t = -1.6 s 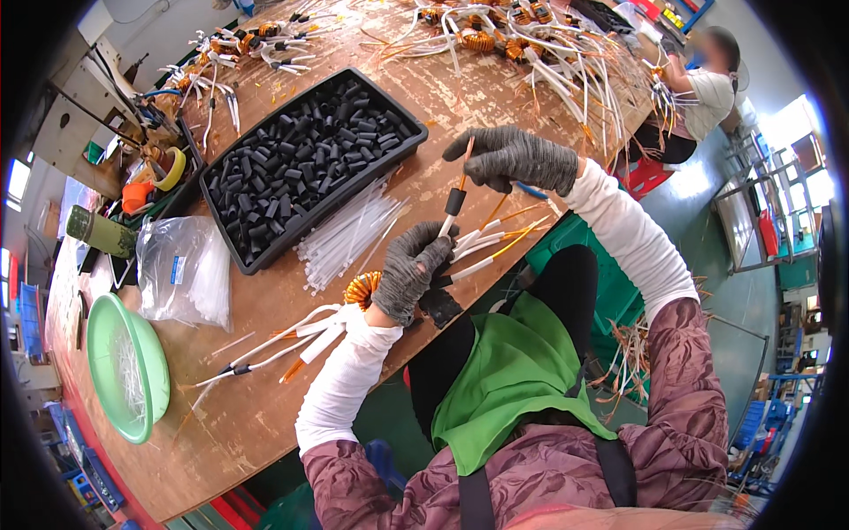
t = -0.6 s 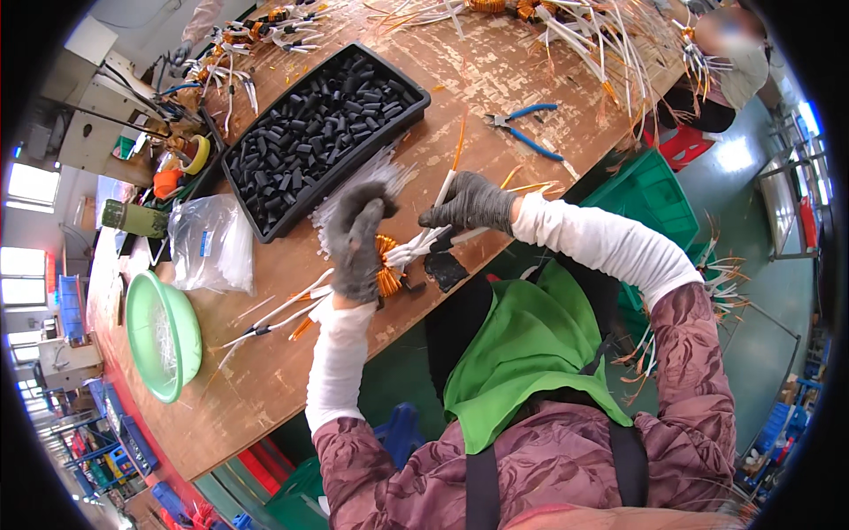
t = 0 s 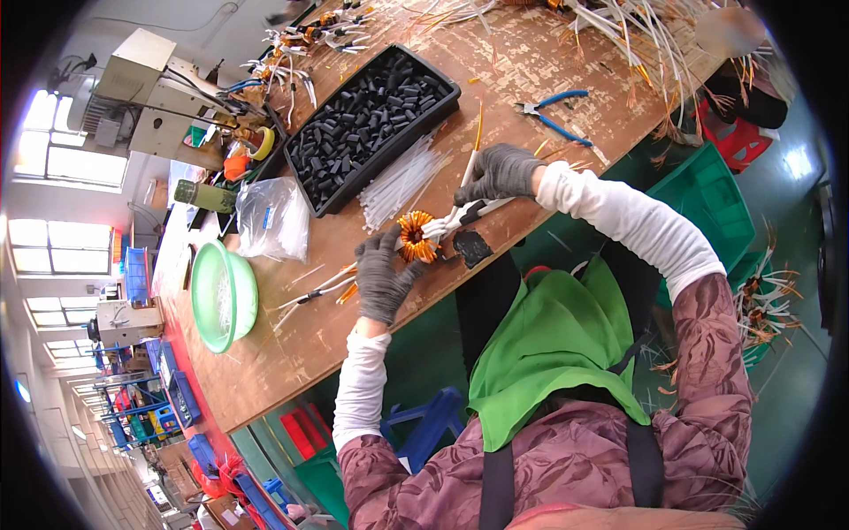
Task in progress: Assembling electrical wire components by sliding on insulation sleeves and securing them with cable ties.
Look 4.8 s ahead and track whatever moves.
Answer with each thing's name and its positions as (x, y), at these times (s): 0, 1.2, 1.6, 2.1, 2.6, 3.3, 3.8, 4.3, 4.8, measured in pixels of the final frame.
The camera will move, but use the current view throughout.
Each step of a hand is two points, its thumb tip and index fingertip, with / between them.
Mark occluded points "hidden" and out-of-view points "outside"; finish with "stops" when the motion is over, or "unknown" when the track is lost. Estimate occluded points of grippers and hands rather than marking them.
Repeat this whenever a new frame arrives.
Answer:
bunch of white cable ties: hidden (353, 158) (331, 174) (348, 172) (486, 117) (530, 194) (523, 217) (538, 226) (507, 214)
white cable tie: hidden hidden hidden hidden (382, 220) (462, 236) (383, 218) (363, 215) (389, 220)
left hand: (419, 258)/(396, 228) (360, 171)/(360, 168) (337, 176)/(338, 173) (355, 181)/(355, 182) (405, 235)/(417, 232) (458, 262)/(467, 257) (421, 247)/(421, 240) (398, 212)/(401, 202) (428, 218)/(431, 209)
right hand: (464, 200)/(482, 193) (393, 207)/(388, 180) (402, 204)/(402, 200) (366, 211)/(358, 198) (472, 112)/(452, 120) (517, 203)/(506, 199) (507, 231)/(497, 236) (521, 226)/(509, 227) (478, 218)/(477, 214)

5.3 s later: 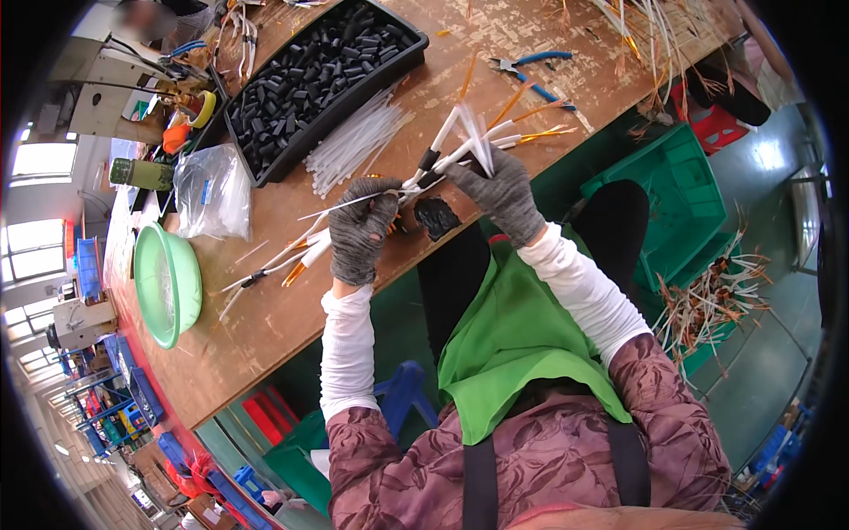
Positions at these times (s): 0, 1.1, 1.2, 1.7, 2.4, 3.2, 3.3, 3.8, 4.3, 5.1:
copper coil with white-sleeved leads: (381, 209) (372, 211) (374, 211) (352, 216) (352, 216) (352, 216) (352, 216) (356, 205) (361, 199) (364, 204)
bunch of white cable ties: (484, 159) (486, 176) (482, 176) (474, 192) (460, 178) (461, 181) (461, 181) (449, 205) (508, 167) (476, 198)
white cable tie: (352, 203) (340, 191) (345, 182) (378, 156) (398, 221) (415, 205) (415, 207) (410, 198) (417, 241) (417, 241)
left hand: (396, 196)/(398, 188) (353, 189)/(356, 176) (360, 178)/(364, 168) (410, 163)/(414, 163) (407, 213)/(417, 193) (418, 200)/(417, 186) (423, 204)/(425, 191) (433, 213)/(430, 199) (406, 195)/(401, 178) (461, 195)/(458, 185)
right hand: (454, 171)/(456, 162) (446, 188)/(453, 171) (445, 184)/(454, 165) (452, 196)/(452, 187) (443, 194)/(442, 208) (446, 197)/(438, 211) (445, 201)/(438, 213) (430, 240)/(428, 236) (465, 181)/(464, 179) (471, 218)/(454, 235)

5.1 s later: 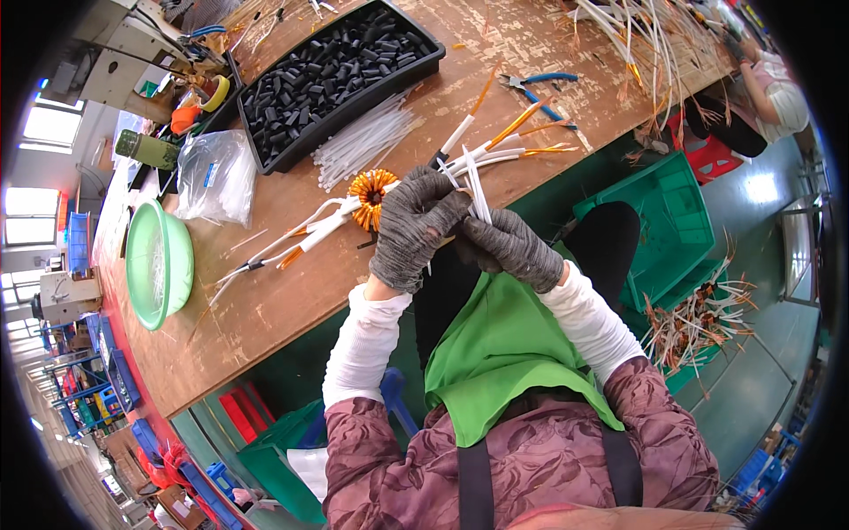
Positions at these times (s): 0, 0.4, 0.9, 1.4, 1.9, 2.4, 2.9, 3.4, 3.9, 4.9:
bunch of white cable ties: (479, 201) (520, 172) (486, 176) (485, 174) (485, 176) (486, 191) (432, 272) (510, 169) (484, 184) (511, 235)
white cable tie: (464, 189) (377, 158) (419, 149) (439, 212) (441, 182) (451, 197) (440, 209) (369, 216) stops
left hand: (465, 197)/(463, 188) (379, 155)/(379, 151) (419, 142)/(419, 143) (426, 199)/(431, 180) (427, 179)/(427, 169) (446, 201)/(448, 185) (452, 187)/(453, 173) (431, 172)/(428, 166) (400, 164)/(396, 160) (497, 235)/(494, 234)
right hand: (473, 219)/(455, 235) (499, 182)/(477, 192) (467, 185)/(459, 196) (467, 187)/(459, 200) (467, 192)/(459, 203) (462, 205)/(455, 208) (429, 270)/(447, 266) (482, 177)/(471, 179) (451, 188)/(448, 188) (508, 251)/(492, 272)

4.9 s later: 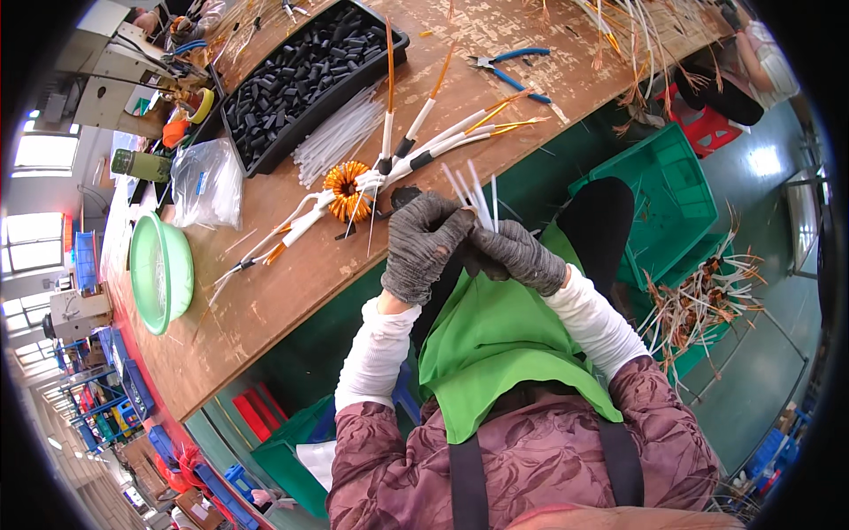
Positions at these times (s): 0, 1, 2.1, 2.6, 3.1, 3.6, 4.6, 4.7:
bunch of white cable ties: (484, 215) (438, 166) (442, 169) (442, 168) (442, 168) (442, 167) (441, 185) (422, 199)
white cable tie: hidden (388, 152) (407, 166) stops
left hand: (469, 216)/(466, 215) (405, 167)/(406, 160) (406, 189)/(408, 175) (406, 186)/(409, 173) (407, 185)/(408, 171) (410, 186)/(411, 172) (416, 207)/(422, 187) (413, 192)/(416, 179)
right hand: (481, 231)/(469, 254) (425, 184)/(414, 172) (425, 181)/(425, 193) (427, 180)/(424, 194) (428, 181)/(423, 195) (428, 181)/(422, 192) (423, 210)/(422, 210) (417, 228)/(418, 227)

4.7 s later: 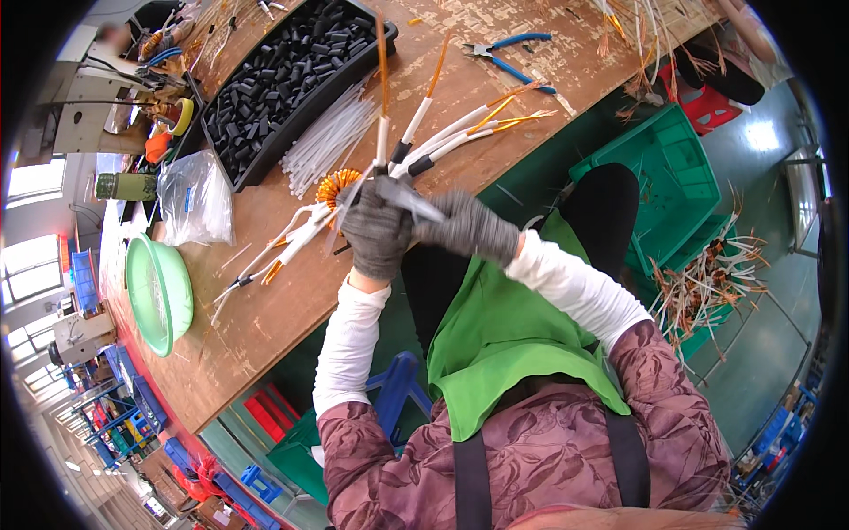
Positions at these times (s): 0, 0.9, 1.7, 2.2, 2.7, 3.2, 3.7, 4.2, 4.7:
bunch of white cable ties: (422, 207) (464, 188) (482, 159) (459, 151) (448, 156) (465, 158) (466, 156) (474, 181) (469, 222)
white cable tie: (411, 186) (442, 245) stops
white cable tie: hidden hidden (404, 166) (397, 147) (392, 147) (434, 206) (434, 176) (434, 174) (443, 198)
left hand: (412, 197)/(414, 185) (417, 232)/(416, 211) (413, 160)/(408, 149) (412, 148)/(412, 143) (405, 146)/(407, 142) (422, 198)/(434, 179) (420, 176)/(422, 160) (439, 206)/(446, 188) (423, 205)/(429, 184)
right hand: (419, 239)/(419, 236) (462, 191)/(451, 203) (468, 161)/(456, 161) (443, 167)/(440, 180) (432, 172)/(437, 168) (448, 173)/(451, 182) (450, 173)/(447, 181) (448, 209)/(449, 209) (462, 249)/(464, 245)

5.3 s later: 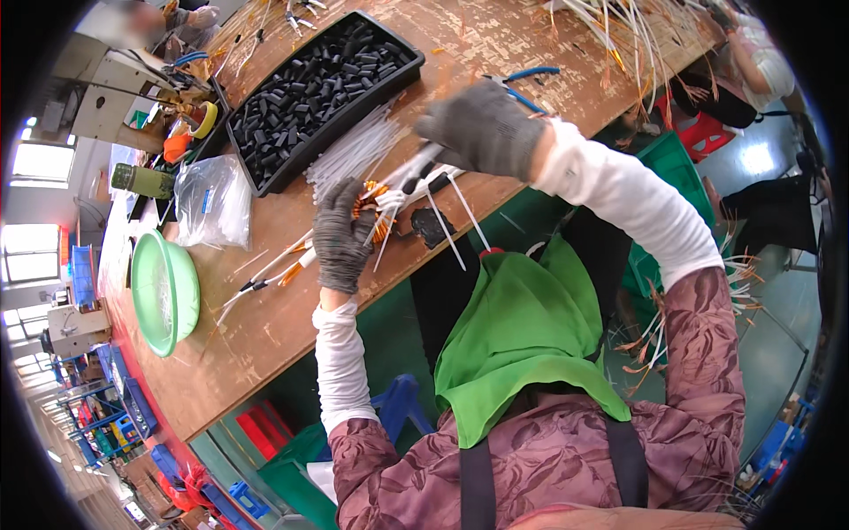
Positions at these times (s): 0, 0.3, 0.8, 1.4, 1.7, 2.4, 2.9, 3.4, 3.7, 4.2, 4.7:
bunch of white cable ties: (422, 159) (446, 202) (472, 253) (489, 165) (481, 178) (465, 165) (460, 166) (458, 165) (459, 165) (459, 178) (444, 221)
white cable tie: hidden hidden hidden hidden (394, 156) (392, 162) (396, 175) (417, 186) (422, 187) (422, 185) (423, 207)
left hand: (373, 209)/(361, 184) (382, 209)/(370, 182) (383, 207)/(373, 181) (429, 168)/(429, 152) (407, 150)/(419, 151) (393, 153)/(392, 159) (396, 177)/(398, 167) (403, 186)/(400, 174) (413, 185)/(412, 173) (431, 210)/(430, 190) (429, 192)/(423, 175)
right hand: (440, 149)/(439, 133) (502, 157)/(497, 148) (498, 249)/(491, 238) (496, 170)/(485, 197) (473, 189)/(455, 191) (449, 183)/(445, 186) (443, 190)/(443, 198) (442, 185)/(440, 193) (443, 185)/(443, 193) (442, 210)/(445, 208) (433, 240)/(431, 238)

